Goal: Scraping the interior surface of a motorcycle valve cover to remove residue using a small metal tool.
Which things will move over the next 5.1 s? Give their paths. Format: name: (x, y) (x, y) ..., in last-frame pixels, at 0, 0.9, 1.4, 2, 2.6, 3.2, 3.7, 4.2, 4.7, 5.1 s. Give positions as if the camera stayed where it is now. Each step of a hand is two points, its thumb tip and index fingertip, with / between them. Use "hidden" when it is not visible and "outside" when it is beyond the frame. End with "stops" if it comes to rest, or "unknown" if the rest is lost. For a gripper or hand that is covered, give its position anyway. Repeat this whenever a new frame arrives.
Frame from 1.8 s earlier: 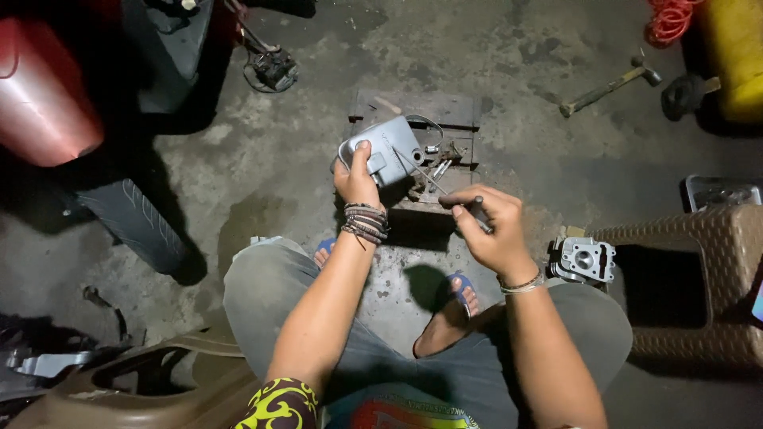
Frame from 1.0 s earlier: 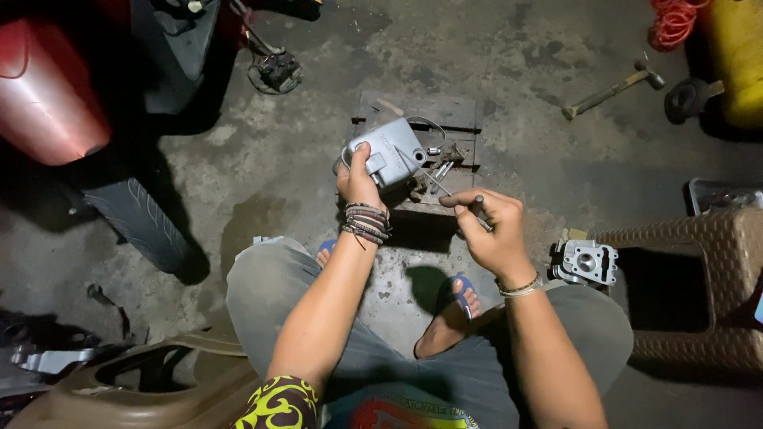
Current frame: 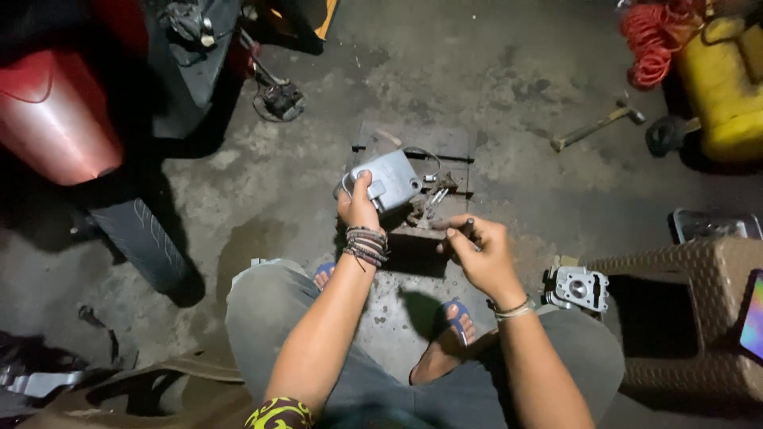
gray metal valve cover: (386, 181) (384, 185) (387, 187) (389, 188) (387, 186) (387, 186) (388, 187) (377, 192) stops
thin metal T-handle tool: (439, 223) (439, 214) (446, 230) (440, 217) (432, 227) (418, 223) (443, 209) (429, 227) (425, 230) (436, 236)
left hand: (365, 173)/(357, 175) (365, 175)/(357, 180) (369, 177)/(360, 181) (346, 172)/(352, 172) (345, 173)/(354, 173) (344, 176)/(350, 177) (355, 180)/(356, 175) (349, 180)/(342, 179) (349, 181)/(340, 184) (341, 176)/(333, 179)
right hand: (451, 233)/(439, 230) (457, 239)/(441, 235) (458, 243)/(442, 240) (447, 241)/(430, 236) (440, 250)/(425, 254) (442, 253)/(422, 255) (456, 245)/(442, 248) (454, 257)/(437, 261) (444, 263)/(430, 265) (451, 265)/(438, 270)

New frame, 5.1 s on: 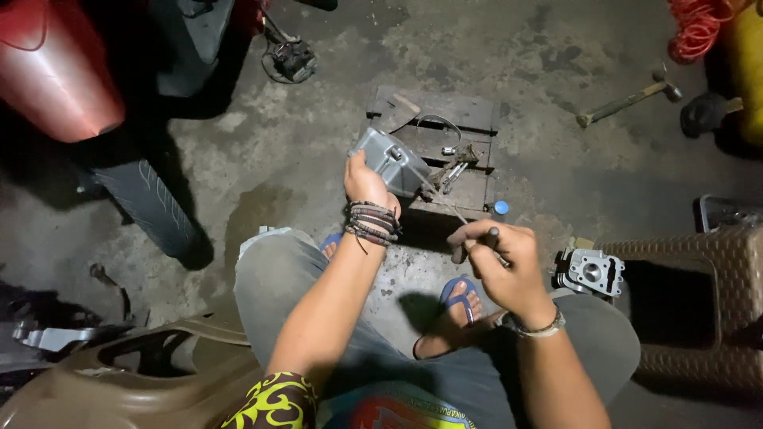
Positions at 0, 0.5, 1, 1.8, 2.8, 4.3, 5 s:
gray metal valve cover: (392, 163) (393, 164) (394, 164) (394, 163) (437, 171) (419, 151) (416, 139)
thin metal T-handle tool: (455, 211) (492, 184) (444, 206) (445, 201) (486, 160) (513, 161) (435, 181)
left hand: (355, 143)/(346, 146) (360, 149)/(356, 147) (363, 150)/(358, 148) (363, 140)/(358, 144) (406, 118)/(416, 137) (363, 120)/(381, 134) (367, 135)/(394, 136)
right hand: (469, 242)/(455, 247) (490, 218)/(477, 214) (465, 241)/(448, 242) (466, 246)/(448, 247) (440, 211)/(466, 197) (514, 186)/(494, 199) (413, 249)/(433, 246)

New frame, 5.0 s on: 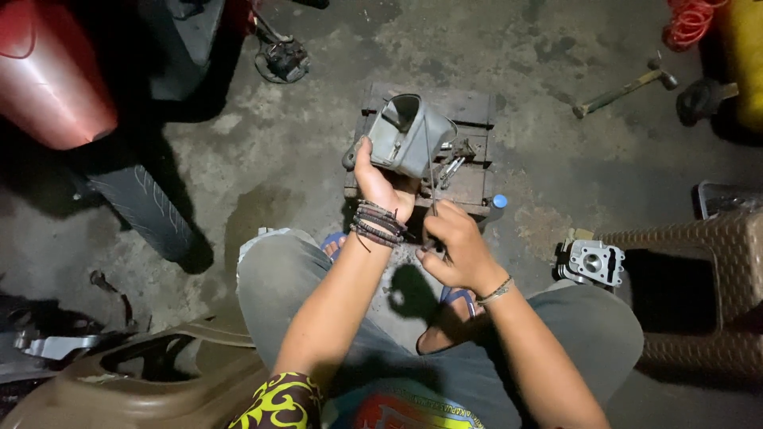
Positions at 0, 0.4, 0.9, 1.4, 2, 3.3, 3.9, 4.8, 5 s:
gray metal valve cover: (411, 136) (410, 135) (405, 132) (426, 127) (404, 151) (409, 157) (413, 153) (400, 147) (401, 147)
thin metal T-handle tool: (430, 179) (431, 191) (448, 195) (481, 168) (504, 167) (470, 158) (474, 152) (469, 155) (475, 158)
left hand: (362, 133)/(389, 134) (361, 129)/(387, 136) (400, 150)/(376, 135) (425, 148)/(377, 120) (400, 160)/(365, 156) (404, 161)/(365, 146) (432, 157)/(385, 128) (449, 165)/(442, 154) (446, 168)/(437, 142)
right hand: (410, 247)/(430, 244) (405, 246)/(435, 252) (431, 223)/(439, 250) (468, 234)/(450, 253) (454, 212)/(471, 181) (458, 200)/(462, 188) (456, 192)/(466, 166) (457, 187)/(470, 186) (463, 184)/(475, 183)

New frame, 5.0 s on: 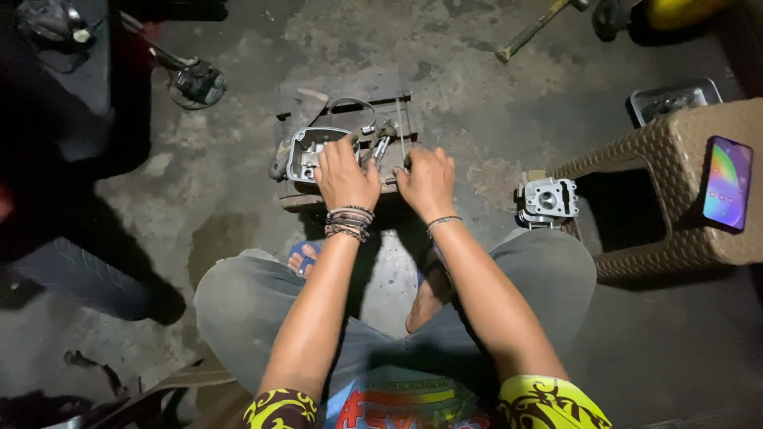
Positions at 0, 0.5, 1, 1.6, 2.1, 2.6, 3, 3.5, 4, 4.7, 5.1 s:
gray metal valve cover: (318, 156) (321, 154) (353, 143) (358, 150) stops
thin metal T-handle tool: (402, 143) (406, 134) (414, 117) (425, 146) (425, 131) (419, 135) (437, 117) (430, 168) (394, 179) (378, 175) (390, 169)
left hand: (372, 163)/(353, 141) (359, 168)/(352, 163) (375, 176)/(375, 166) (361, 168)/(332, 149) (346, 176)/(335, 153) (338, 173)/(326, 155) (351, 166)/(321, 156) (352, 172)/(324, 158) (384, 183)/(327, 140) (379, 177)/(329, 136) (381, 180)/(333, 135)
right hand: (399, 172)/(410, 168) (415, 166)/(423, 170) (423, 154)/(423, 138) (432, 146)/(434, 139) (421, 153)/(424, 149) (414, 157)/(416, 150) (430, 145)/(440, 132) (420, 156)/(420, 149) (380, 168)/(374, 160) (368, 168)/(369, 164) (380, 162)/(378, 157)

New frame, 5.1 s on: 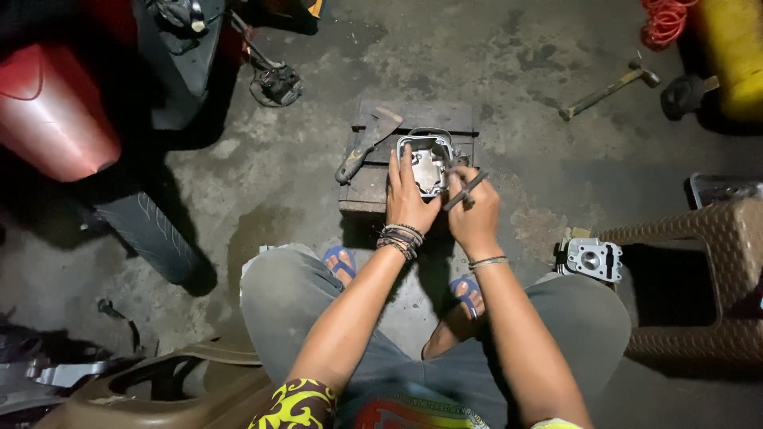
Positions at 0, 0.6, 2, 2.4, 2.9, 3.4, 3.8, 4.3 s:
thin metal T-handle tool: (460, 186) (454, 192) (452, 200) (453, 198) (479, 191) (503, 189) (489, 193) (473, 197)
left hand: (439, 196)/(407, 146) (444, 194)/(415, 147) (443, 195)/(414, 151) (442, 199)/(422, 151) (447, 206)/(428, 153) (451, 199)/(414, 146) (451, 198)/(413, 144) (447, 193)/(404, 144)
right hand: (453, 177)/(451, 172) (445, 179)/(445, 179) (442, 187)/(443, 185) (444, 185)/(446, 183) (472, 177)/(466, 179) (495, 179)/(487, 180) (479, 182)/(475, 184) (461, 184)/(458, 180)

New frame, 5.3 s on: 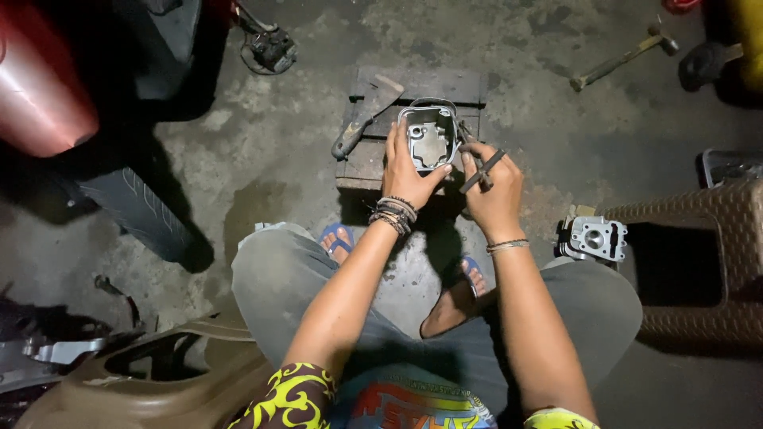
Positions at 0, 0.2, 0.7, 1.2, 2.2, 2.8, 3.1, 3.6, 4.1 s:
gray metal valve cover: (428, 138) (427, 138) (427, 139) (428, 137) (438, 142) (442, 143) (446, 144) (454, 153) (448, 149)
thin metal T-handle tool: (479, 168) (484, 167) (479, 161) (490, 162) (491, 168) (514, 160) (512, 160) (527, 153) (484, 160)
left hand: (447, 169)/(403, 117) (448, 168)/(402, 115) (446, 170)/(402, 119) (456, 164)/(405, 113) (439, 179)/(425, 108) (441, 182)/(427, 108) (443, 182)/(433, 111) (443, 195)/(444, 119) (446, 185)/(429, 108)
right hand: (466, 154)/(461, 149) (472, 153)/(468, 152) (465, 147)/(462, 141) (479, 151)/(477, 148) (477, 152)/(471, 145) (501, 144)/(494, 143) (496, 143)/(488, 141) (506, 141)/(497, 135) (472, 145)/(466, 137)

